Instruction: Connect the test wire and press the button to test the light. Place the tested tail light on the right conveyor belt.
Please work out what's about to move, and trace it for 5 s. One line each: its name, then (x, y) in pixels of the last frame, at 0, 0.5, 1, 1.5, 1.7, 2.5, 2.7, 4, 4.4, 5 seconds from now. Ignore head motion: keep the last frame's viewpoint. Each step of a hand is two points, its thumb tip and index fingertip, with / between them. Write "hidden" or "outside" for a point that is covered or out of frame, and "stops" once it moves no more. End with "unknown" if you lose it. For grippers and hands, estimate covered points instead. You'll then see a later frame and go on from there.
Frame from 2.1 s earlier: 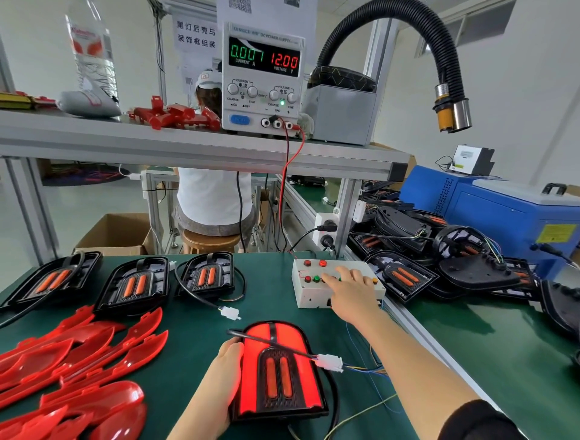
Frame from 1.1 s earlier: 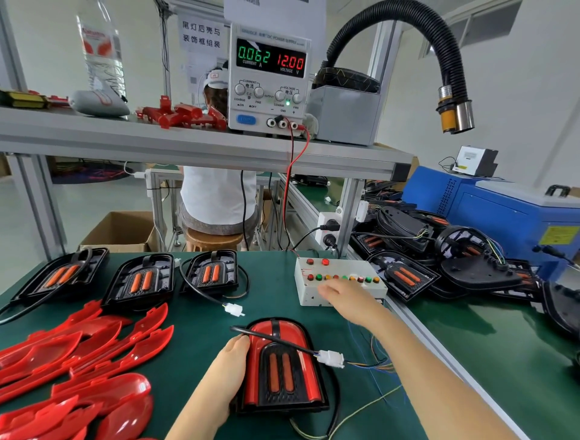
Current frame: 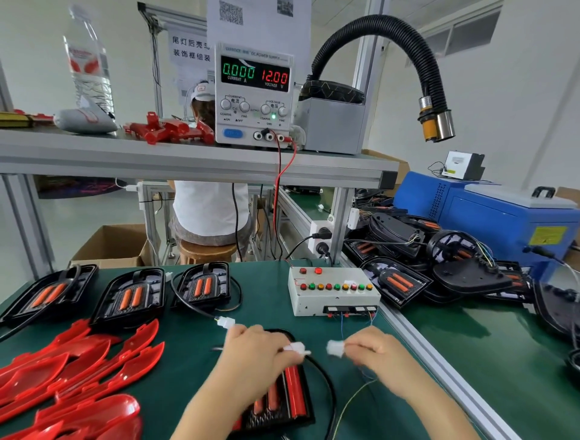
assembled red and black tail light: (276, 390) (276, 390) (265, 377) (274, 375) (277, 362) (386, 286) (408, 286) hidden hidden hidden
test wire with white connector: (335, 348) (341, 351) (347, 355) stops
left hand: (303, 346)/(283, 360) (266, 349)/(263, 345) (280, 374)/(285, 354) (259, 364)/(262, 365) (261, 347)/(267, 345) (309, 320)/(316, 344) (346, 326)/(356, 343) (488, 383)/(493, 375) (251, 272)/(259, 267) (107, 292)/(76, 293)
right hand: (341, 352)/(337, 359) (317, 340)/(321, 346) (278, 392)/(283, 364) (282, 408)/(284, 364) (281, 380)/(286, 349) (387, 304)/(384, 281) (412, 303)/(405, 281) unknown

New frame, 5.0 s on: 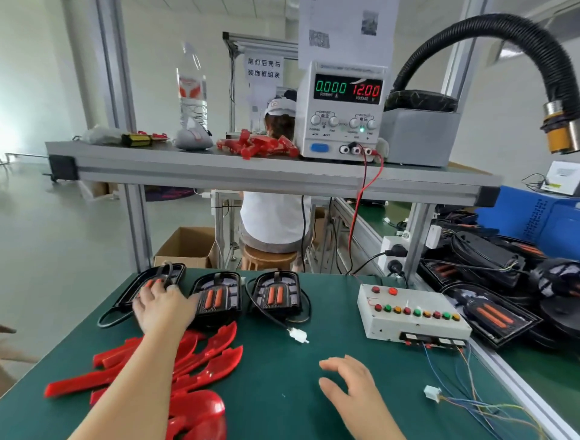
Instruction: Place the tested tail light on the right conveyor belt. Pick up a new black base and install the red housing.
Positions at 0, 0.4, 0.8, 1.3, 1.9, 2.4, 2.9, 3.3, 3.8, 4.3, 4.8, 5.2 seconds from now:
black tail light base with orange strips: (275, 294) (279, 292) (296, 307) (339, 367) (344, 388) (340, 398) (336, 406) (337, 409) (337, 414) (334, 412) (338, 415) (338, 416)
curved red housing piece: (207, 373) (207, 373) (207, 373) (207, 373) (208, 365) (255, 334) (340, 365) (351, 371) (350, 375) stops
left hand: (196, 291)/(171, 288) (301, 322)/(286, 289) (298, 332)/(307, 313) (308, 390)/(325, 386) (218, 375)/(210, 357) (282, 327)/(279, 313) (351, 362)/(354, 354) (358, 361)/(365, 357) (353, 365)/(363, 348) (351, 347)/(349, 359) (347, 333)/(324, 357) (346, 336)/(320, 364)
right hand: (320, 378)/(316, 361) (319, 345)/(319, 329) (339, 329)/(343, 321) (360, 328)/(365, 336) (382, 396)/(371, 393) (389, 395)/(366, 392) (391, 391)/(367, 380) (391, 386)/(367, 373) (388, 382)/(372, 367) (388, 386)/(371, 371) (391, 380)/(375, 366) (392, 377)/(373, 365)

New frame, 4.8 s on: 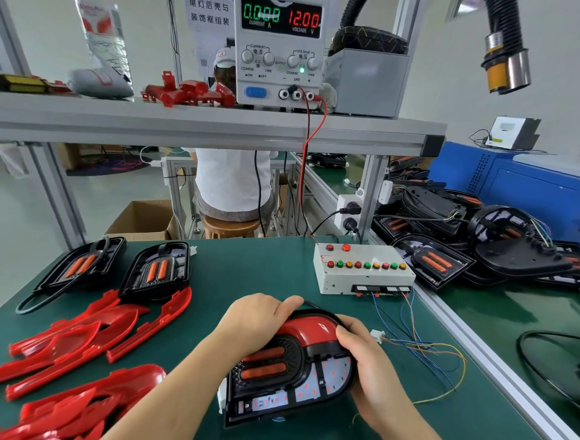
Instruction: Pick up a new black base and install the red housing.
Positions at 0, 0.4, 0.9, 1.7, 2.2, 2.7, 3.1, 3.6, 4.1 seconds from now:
curved red housing piece: (297, 330) (297, 331) (292, 327) (283, 333) (302, 328) (282, 334) (282, 334) (282, 335) (293, 327)
curved red housing piece: (116, 383) (116, 383) (116, 383) (121, 373) (208, 370) (311, 367) (312, 372) (318, 378) (309, 386)
left hand: (295, 291)/(274, 317) (295, 294)/(271, 323) (273, 297)/(275, 291) (138, 348)/(139, 347) (292, 312)/(296, 306) (329, 362)/(319, 320) (317, 430)/(312, 371) (318, 432)/(316, 379) (282, 384)/(240, 338)
right hand: (334, 330)/(321, 319) (336, 327)/(321, 319) (319, 353)/(308, 337) (333, 337)/(306, 346) (339, 340)/(301, 350) (341, 339)/(300, 351) (327, 358)/(305, 347) (327, 356)/(308, 347) (334, 352)/(317, 341)

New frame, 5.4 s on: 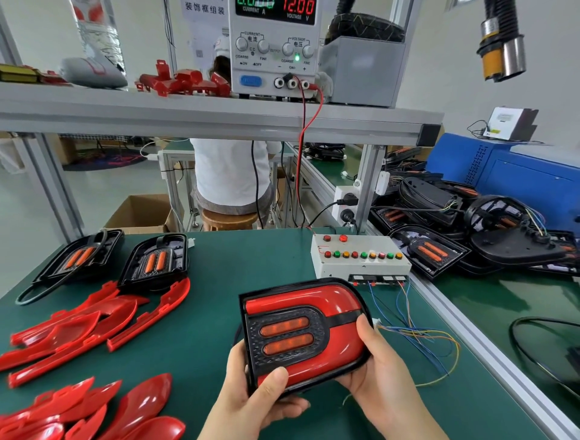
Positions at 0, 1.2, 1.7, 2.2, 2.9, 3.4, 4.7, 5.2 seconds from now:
test wire with white connector: (377, 324) (377, 324) (377, 324) (377, 324) (377, 324) (377, 324) (377, 324) (369, 313)
black tail light base with orange strips: (304, 336) (302, 330) (315, 347) (317, 354) (317, 341) (324, 349) (301, 364) (301, 364)
curved red housing piece: (304, 298) (282, 301) (304, 317) (314, 321) (307, 313) (311, 313) (288, 339) (288, 339)
curved red housing piece: (322, 361) (333, 348) (341, 370) (338, 380) (333, 357) (348, 369) (331, 373) (331, 373)
left hand: (287, 370)/(272, 334) (310, 391)/(278, 316) (345, 412)/(302, 325) (323, 409)/(274, 339) (265, 348)/(324, 361) (322, 393)/(303, 344) (274, 259)/(280, 255) (326, 279)/(328, 279)
right hand: (352, 319)/(327, 309) (330, 358)/(318, 305) (357, 265)/(334, 285) (357, 274)/(326, 287) (362, 319)/(351, 312) (359, 334)/(362, 299) (374, 311)/(363, 300) (378, 307)/(378, 319)

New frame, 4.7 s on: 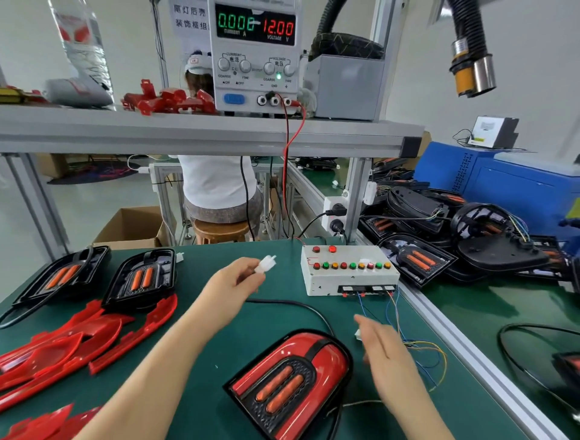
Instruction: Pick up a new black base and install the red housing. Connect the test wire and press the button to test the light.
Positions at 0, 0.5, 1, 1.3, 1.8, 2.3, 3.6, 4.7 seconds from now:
test wire with white connector: (360, 335) (358, 324) (357, 311) (347, 317) (350, 313) (352, 314) (353, 322) (345, 359)
black tail light base with orange strips: (288, 383) (288, 383) (288, 383) (288, 383) (288, 383) (288, 383) (288, 383) (283, 351)
curved red housing piece: (275, 357) (275, 357) (275, 357) (275, 357) (275, 357) (275, 357) (275, 357) (257, 338)
curved red housing piece: (319, 390) (319, 390) (319, 390) (319, 390) (319, 390) (319, 390) (319, 390) (307, 338)
left hand: (261, 274)/(267, 270) (314, 292)/(316, 292) (322, 305)/(326, 309) (326, 310)/(334, 308) (329, 307)/(330, 303) (327, 300)/(331, 306) (329, 307)/(325, 293) (243, 310)/(258, 329)
right hand: (361, 324)/(350, 313) (366, 319)/(367, 330) (366, 324)/(364, 319) (357, 328)/(356, 323) (361, 318)/(362, 320) (365, 319)/(364, 318) (359, 326)/(358, 326) (362, 325)/(348, 324)

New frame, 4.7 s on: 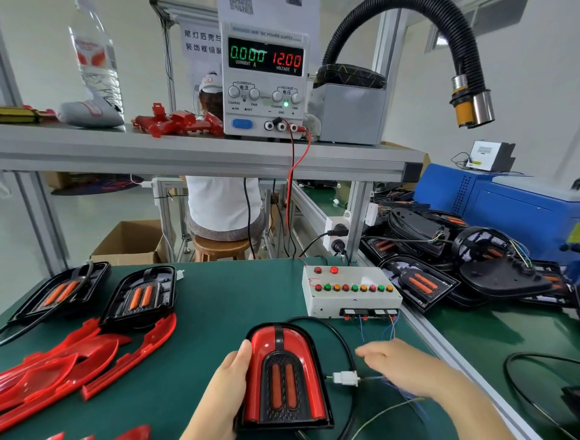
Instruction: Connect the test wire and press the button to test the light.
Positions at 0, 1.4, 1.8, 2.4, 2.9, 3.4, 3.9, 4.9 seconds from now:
right hand: (366, 351)/(351, 350) (349, 300)/(338, 277) (350, 301)/(335, 278) (391, 304)/(382, 279) (362, 299)/(344, 273) (359, 305)/(337, 276) (354, 304)/(336, 277) (339, 303)/(315, 278)

